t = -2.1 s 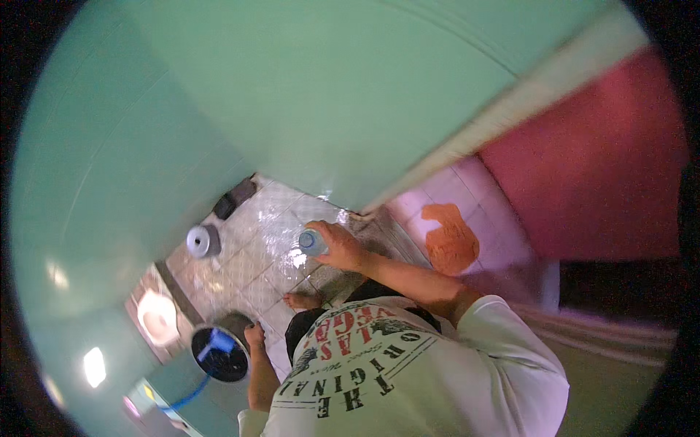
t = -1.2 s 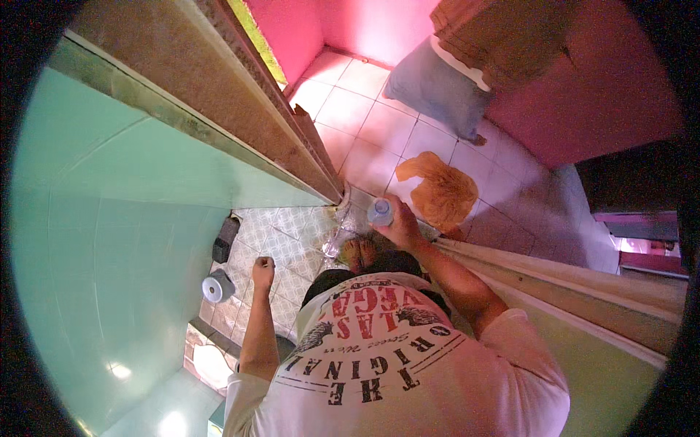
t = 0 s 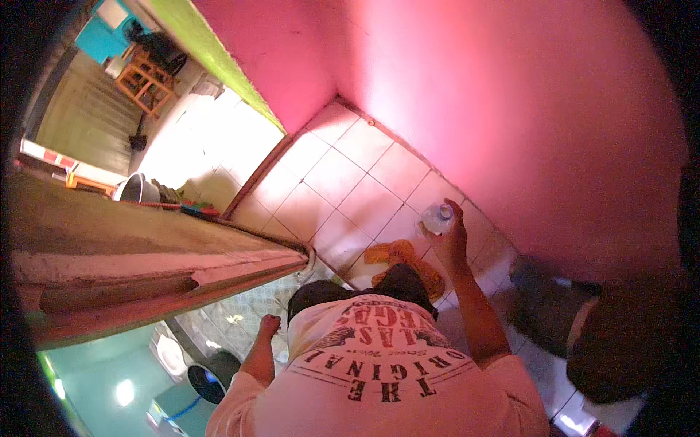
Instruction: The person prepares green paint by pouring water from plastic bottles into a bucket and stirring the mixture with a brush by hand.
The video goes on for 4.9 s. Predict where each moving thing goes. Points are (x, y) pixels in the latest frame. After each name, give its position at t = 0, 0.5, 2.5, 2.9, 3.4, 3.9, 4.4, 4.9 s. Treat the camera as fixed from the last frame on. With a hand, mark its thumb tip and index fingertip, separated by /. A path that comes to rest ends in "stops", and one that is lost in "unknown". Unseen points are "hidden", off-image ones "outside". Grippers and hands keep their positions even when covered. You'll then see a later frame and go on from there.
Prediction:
clear plastic water bottle: (436, 220) (433, 183) (171, 62) (149, 50) (128, 43) (117, 47) (119, 50) (125, 52)
left hand: (280, 321)/(279, 323) (331, 289)/(330, 293) (229, 212)/(232, 221) (182, 190)/(184, 198) (157, 160)/(159, 167) (138, 157)/(139, 160) (133, 142)/(135, 145) (136, 133)/(135, 135)
right hand: (422, 225)/(447, 200) (423, 191)/(439, 158) (166, 70)/(172, 53) (145, 58)/(150, 43) (125, 48)/(128, 37) (116, 51)/(116, 42) (118, 53)/(117, 47) (124, 54)/(125, 50)

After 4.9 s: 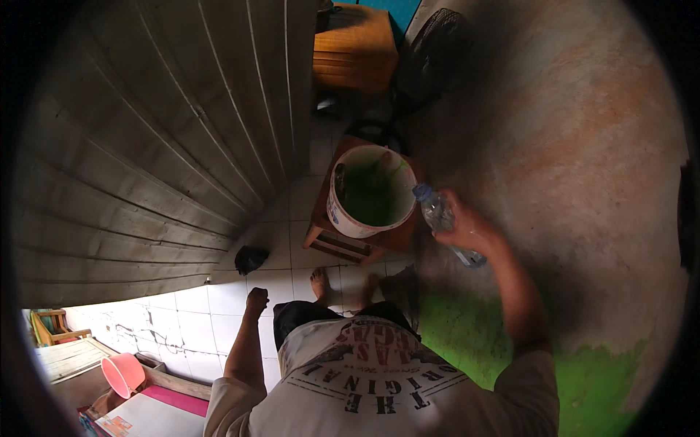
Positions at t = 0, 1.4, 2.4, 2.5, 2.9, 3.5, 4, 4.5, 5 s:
clear plastic water bottle: (446, 224) (453, 212) (449, 210) (447, 209) (444, 203) (427, 154) (468, 131) (328, 268) (289, 402)
left hand: (271, 297)/(266, 295) (280, 313)/(280, 312) (283, 310)/(279, 309) unknown
right hand: (437, 235)/(444, 189) (455, 230)/(447, 194) (451, 230)/(445, 192) (449, 230)/(443, 191) (438, 223)/(443, 178) (414, 162)/(434, 136) (462, 134)/(482, 105) (336, 269)/(311, 212) (306, 403)/(269, 398)

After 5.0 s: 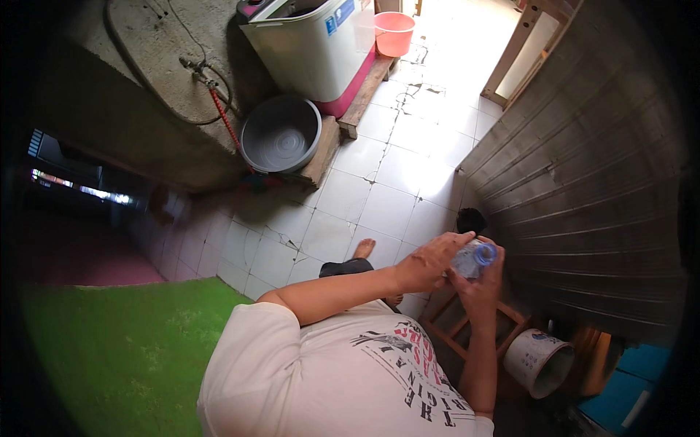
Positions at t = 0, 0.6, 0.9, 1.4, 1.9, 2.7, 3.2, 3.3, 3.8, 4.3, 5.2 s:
clear plastic water bottle: (471, 260) (302, 134) (285, 135) (302, 141) (304, 139) (301, 140) hidden hidden hidden hidden hidden
dark-handled paint brush: (566, 348) (566, 348) (566, 348) (566, 348) (566, 348) (566, 348) (566, 348) (566, 348) (566, 348) (555, 369) (552, 369)
left hand: (453, 278)/(473, 234) (316, 145)/(297, 130) (296, 142)/(285, 133) (307, 150)/(301, 138) (310, 150)/(299, 132) (275, 147)/(273, 148) (440, 218)/(440, 219) (478, 244)/(477, 244) (582, 327)/(582, 323) (553, 370)/(557, 380) (551, 373)/(553, 378)
right hand: (450, 270)/(479, 241) (385, 239)/(403, 225) (361, 234)/(376, 227) (363, 232)/(376, 229) (363, 228)/(375, 225) (378, 255)/(391, 250) (478, 364)/(482, 363) (499, 389)/(499, 388) (552, 343)/(554, 349) (545, 361)/(547, 368) (538, 369)/(536, 374)

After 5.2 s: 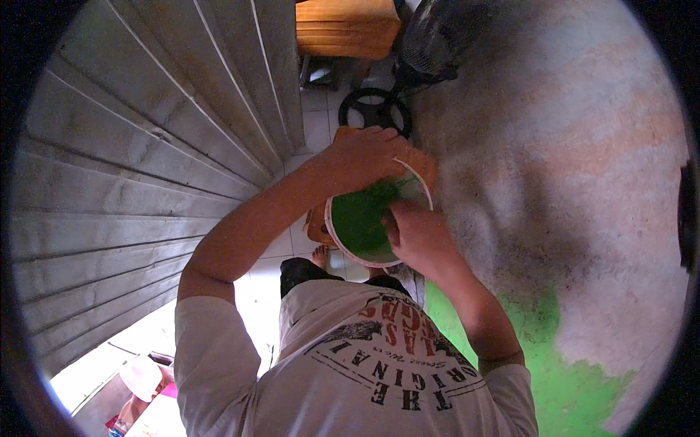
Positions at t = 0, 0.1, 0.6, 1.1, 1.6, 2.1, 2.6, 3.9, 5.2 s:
dark-handled paint brush: (388, 219) (384, 216) (403, 213) (402, 213) (392, 212) (385, 222) (382, 216) (382, 208) (400, 217)
left hand: (391, 171)/(397, 157) (390, 169)/(394, 154) (374, 178)/(381, 166) (346, 182)/(357, 167) (342, 185)/(361, 162) (350, 188)/(361, 167) stops
right hand: (389, 222)/(398, 216) (384, 224)/(392, 216) (405, 217)/(413, 209) (401, 218)/(407, 209) (398, 219)/(400, 209) (387, 229)/(386, 216) (384, 224)/(386, 212) (383, 211)/(386, 199) (403, 225)/(410, 219)

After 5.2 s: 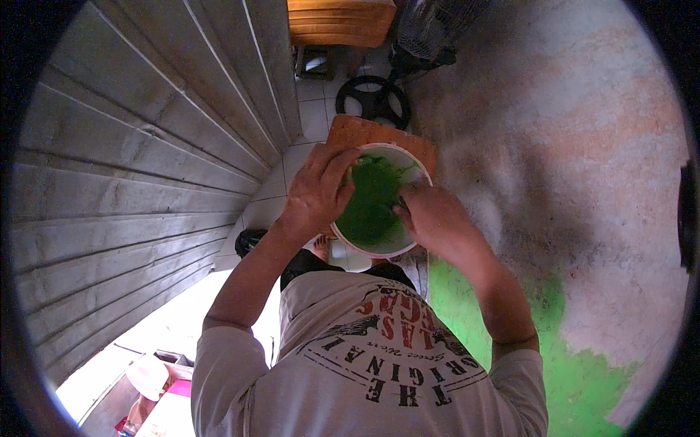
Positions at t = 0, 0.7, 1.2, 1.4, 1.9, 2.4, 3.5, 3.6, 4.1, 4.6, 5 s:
dark-handled paint brush: (399, 204) (402, 201) (384, 223) (406, 202) (384, 223) (372, 201) (394, 194) (386, 193) (366, 219) (390, 187) (386, 220)
right hand: (403, 212)/(411, 206) (403, 207)/(408, 198) (383, 232)/(384, 220) (404, 210)/(410, 201) (385, 229)/(387, 218) (369, 209)/(372, 196) (393, 209)/(401, 202) (389, 205)/(398, 198) (365, 230)/(369, 217) (392, 194)/(398, 183) (389, 227)/(400, 218)

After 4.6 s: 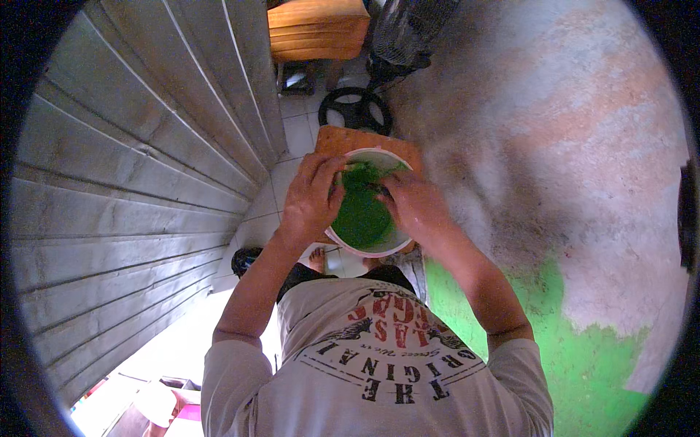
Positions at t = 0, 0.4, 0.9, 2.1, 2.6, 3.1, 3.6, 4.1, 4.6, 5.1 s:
dark-handled paint brush: (378, 189) (378, 220) (386, 187) (369, 218) (370, 207) (385, 198) (393, 207) (382, 222) (375, 215) (395, 205)
left hand: (337, 182)/(341, 163) (338, 183)/(343, 159) (338, 181)/(344, 158) (343, 177)/(350, 159) (347, 184)/(350, 167) (335, 187)/(343, 173) (334, 185)/(343, 177) (340, 183)/(345, 177) (345, 180)/(348, 175) (349, 184)/(354, 174)
right hand: (381, 196)/(386, 184) (382, 227)/(392, 218) (383, 194)/(390, 182) (369, 223)/(375, 212) (374, 211)/(381, 200) (388, 207)/(396, 200) (392, 218)/(399, 209) (383, 227)/(388, 216) (380, 221)/(385, 210) (395, 215)/(400, 204)

